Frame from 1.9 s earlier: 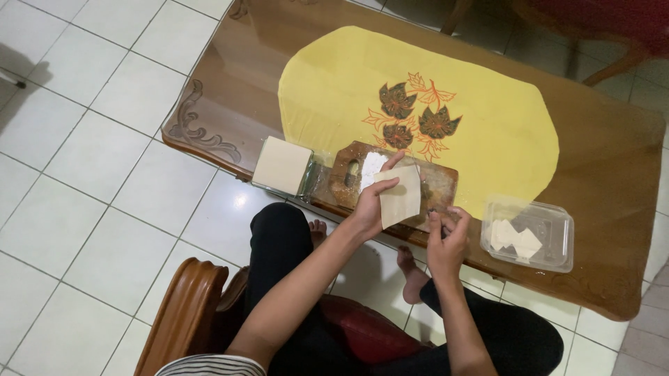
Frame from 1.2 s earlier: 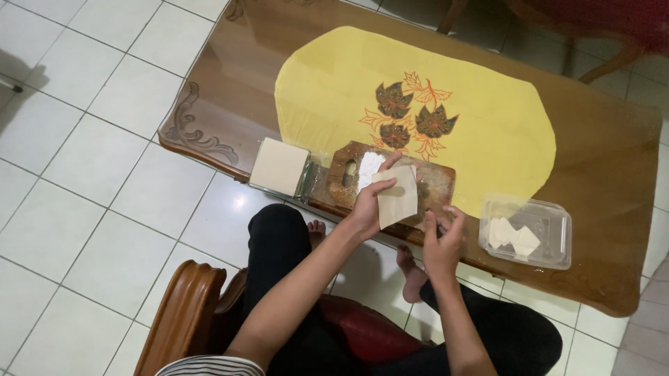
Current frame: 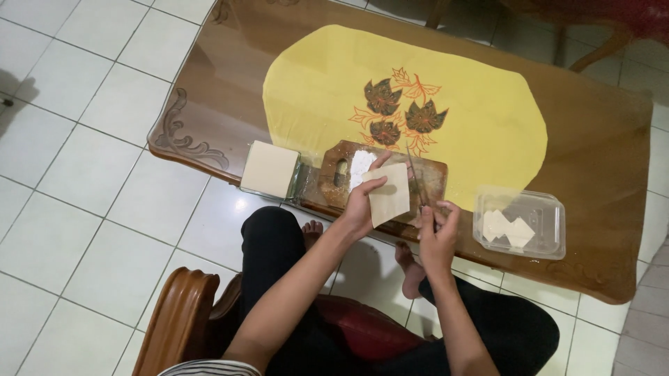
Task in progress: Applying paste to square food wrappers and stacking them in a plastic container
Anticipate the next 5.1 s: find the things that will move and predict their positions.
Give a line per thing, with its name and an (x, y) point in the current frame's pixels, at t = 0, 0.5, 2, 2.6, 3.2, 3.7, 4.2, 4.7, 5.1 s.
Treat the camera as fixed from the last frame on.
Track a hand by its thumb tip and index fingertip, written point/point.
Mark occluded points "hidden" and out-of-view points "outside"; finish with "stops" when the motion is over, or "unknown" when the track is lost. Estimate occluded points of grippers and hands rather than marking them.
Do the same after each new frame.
small stack of square wrappers: (388, 193) (390, 194) (386, 190) (388, 190) (389, 191) (411, 194) (409, 210) (393, 179) (391, 179)
knife with dark handle: (422, 196) (421, 206) (413, 207) (423, 205) (435, 194) (465, 188) (470, 183) (401, 204) (401, 204)
left hand: (387, 180)/(390, 151) (388, 179)/(390, 152) (386, 178)/(391, 146) (384, 177)/(389, 146) (386, 178)/(390, 148) (398, 187)/(413, 173) (417, 208)/(418, 207) (399, 188)/(405, 171) (393, 183)/(401, 174)
right hand: (428, 208)/(437, 204) (423, 210)/(430, 204) (415, 209)/(427, 203) (426, 209)/(440, 202) (420, 207)/(432, 201) (430, 205)/(460, 195) (433, 201)/(471, 185) (408, 209)/(419, 194) (407, 209)/(417, 193)

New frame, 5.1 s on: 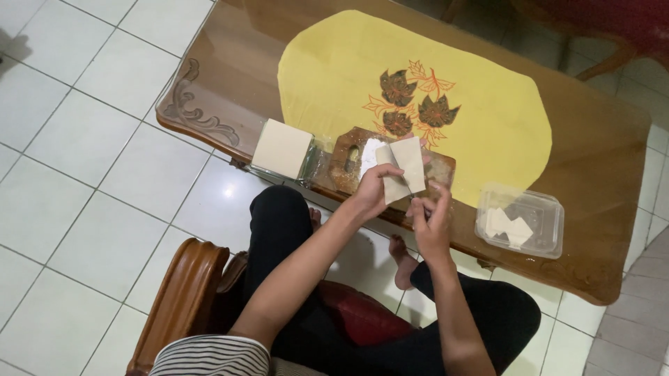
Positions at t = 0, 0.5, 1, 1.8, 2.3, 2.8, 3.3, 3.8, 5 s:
small stack of square wrappers: (401, 169) (403, 170) (404, 171) (400, 170) (404, 172) (404, 171) (406, 172) (404, 180) (409, 185)
knife with dark handle: (413, 193) (420, 187) (439, 178) (437, 188) (431, 190) (422, 192) (433, 196) stops
left hand: (404, 173)/(411, 165) (408, 173)/(415, 162) (408, 171)/(415, 160) (410, 162)/(415, 148) (412, 162)/(419, 151) (411, 167)/(419, 158) (415, 163)/(424, 148) (407, 182)/(415, 172) (421, 173)/(426, 161)
right hand: (418, 199)/(429, 184) (428, 196)/(434, 180) (445, 195)/(448, 183) (436, 198)/(446, 185) (430, 198)/(439, 188) (424, 199)/(435, 186) (433, 194)/(447, 185) stops

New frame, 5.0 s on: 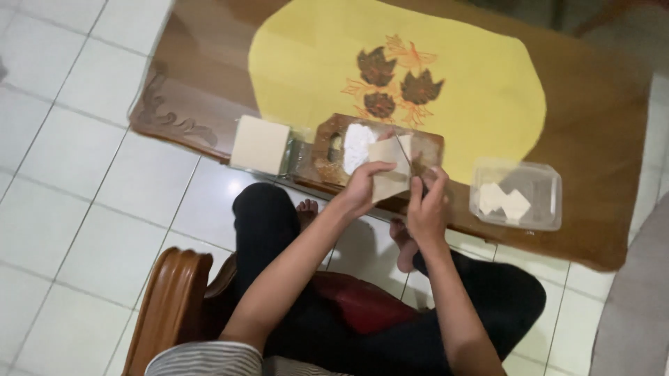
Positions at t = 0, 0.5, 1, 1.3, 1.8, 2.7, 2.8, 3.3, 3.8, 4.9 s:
small stack of square wrappers: (390, 167) (386, 165) (380, 159) (396, 155) (382, 143) (388, 152) (388, 154) (384, 155) (386, 156) (387, 165)
knife with dark handle: (414, 173) (418, 170) (428, 151) (448, 148) (414, 167) (411, 179) (404, 177) (413, 171) (418, 171) (412, 179)
left hand: (399, 153)/(405, 140) (391, 151)/(394, 130) (379, 160)/(385, 118) (392, 160)/(399, 137) (384, 151)/(388, 138) (391, 159)/(398, 145) (392, 149)/(400, 130) (386, 154)/(396, 142) (386, 156)/(397, 147) (390, 160)/(408, 149)
right hand: (415, 177)/(431, 166) (420, 175)/(431, 163) (399, 170)/(428, 156) (416, 166)/(446, 153) (423, 174)/(427, 162) (409, 180)/(420, 168) (408, 178)/(419, 166) (412, 175)/(426, 165) (417, 177)/(434, 169) (408, 179)/(433, 164)

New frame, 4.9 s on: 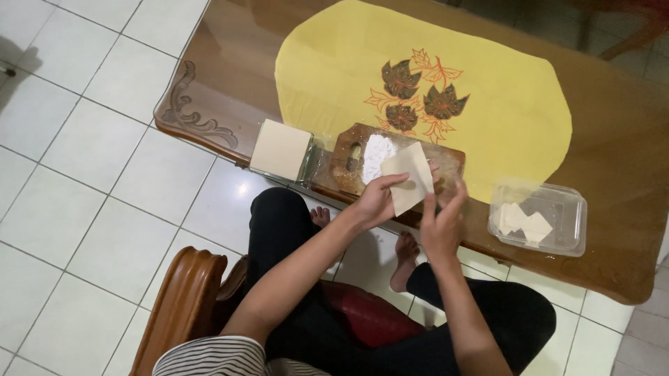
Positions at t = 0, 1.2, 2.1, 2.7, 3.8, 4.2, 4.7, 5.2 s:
small stack of square wrappers: (408, 178) (406, 168) (404, 176) (399, 171) stops
knife with dark handle: (432, 193) (423, 194) (436, 185) (418, 196) (434, 187) stops
left hand: (412, 173)/(430, 163) (402, 164)/(418, 158) (413, 182)/(420, 173) (413, 161)/(427, 158) (408, 169)/(419, 164) stops
right hand: (428, 194)/(454, 180) (423, 191)/(442, 180) (439, 189)/(456, 178) (421, 196)/(435, 188) (436, 190)/(446, 194) stops

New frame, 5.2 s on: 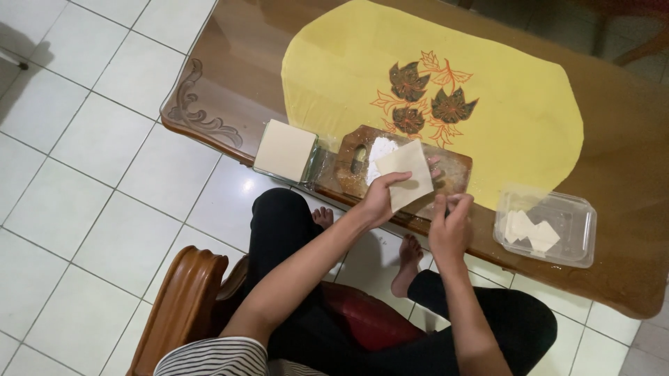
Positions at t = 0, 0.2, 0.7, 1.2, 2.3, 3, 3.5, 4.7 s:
knife with dark handle: (438, 193) (423, 199) (432, 196) (438, 190) (430, 195) stops
left hand: (414, 174)/(424, 169) (420, 164)/(432, 160) (416, 161)/(429, 156) (411, 163)/(424, 157) (412, 164)/(430, 153) (405, 170)/(416, 168) (410, 157)/(423, 156) (404, 165)/(418, 161)
right hand: (440, 196)/(451, 199) (426, 198)/(434, 201) (431, 198)/(442, 201) (439, 194)/(448, 197) (434, 197)/(443, 198) (436, 197)/(447, 197) (430, 199)/(441, 196) (432, 195)/(445, 191)

